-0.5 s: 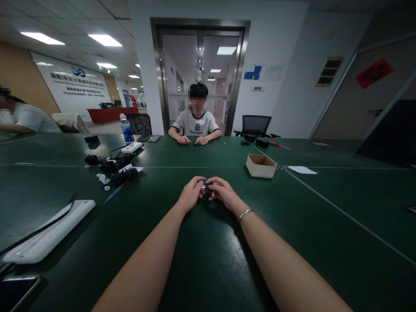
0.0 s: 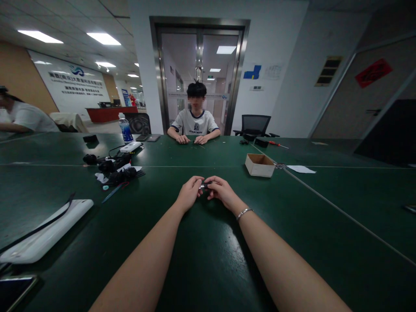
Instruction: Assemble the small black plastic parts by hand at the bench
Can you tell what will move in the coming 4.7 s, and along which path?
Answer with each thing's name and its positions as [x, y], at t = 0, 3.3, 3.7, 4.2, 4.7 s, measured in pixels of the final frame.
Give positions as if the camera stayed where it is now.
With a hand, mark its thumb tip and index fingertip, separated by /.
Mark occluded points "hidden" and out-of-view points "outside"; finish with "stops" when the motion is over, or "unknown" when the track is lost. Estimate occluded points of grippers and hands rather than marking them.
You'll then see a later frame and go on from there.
small black plastic part with metal tip: [205, 185] [230, 188] [211, 184] [207, 184] [206, 183]
right hand: [207, 186]/[206, 183] [227, 194]/[225, 188] [208, 185]/[206, 181] [207, 187]/[204, 182] [210, 181]/[208, 176]

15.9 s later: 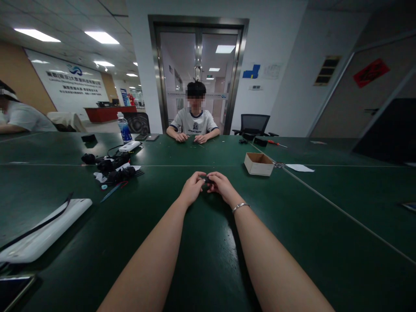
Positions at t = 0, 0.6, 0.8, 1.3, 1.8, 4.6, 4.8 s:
right hand: [209, 177]/[208, 177] [209, 178]/[208, 177] [210, 177]/[208, 176] [210, 177]/[208, 176] [204, 185]/[204, 180] [245, 194]/[242, 189] [209, 177]/[211, 178]

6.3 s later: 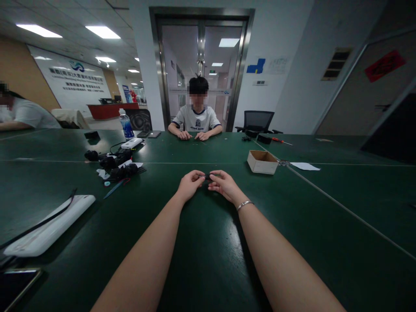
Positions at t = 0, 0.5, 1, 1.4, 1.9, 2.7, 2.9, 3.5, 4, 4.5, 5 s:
left hand: [205, 179]/[204, 177] [204, 177]/[204, 178] [203, 176]/[204, 178] [205, 176]/[205, 178] [207, 179]/[205, 175] [207, 175]/[204, 180] [205, 173]/[202, 181] [201, 170]/[200, 180] [208, 179]/[204, 175] [202, 175]/[204, 172] [203, 175]/[204, 172]

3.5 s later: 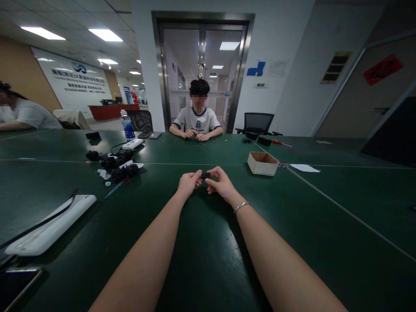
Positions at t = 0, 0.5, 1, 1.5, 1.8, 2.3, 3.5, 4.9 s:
left hand: [202, 171]/[201, 181] [208, 180]/[205, 176] [203, 176]/[205, 173] stops

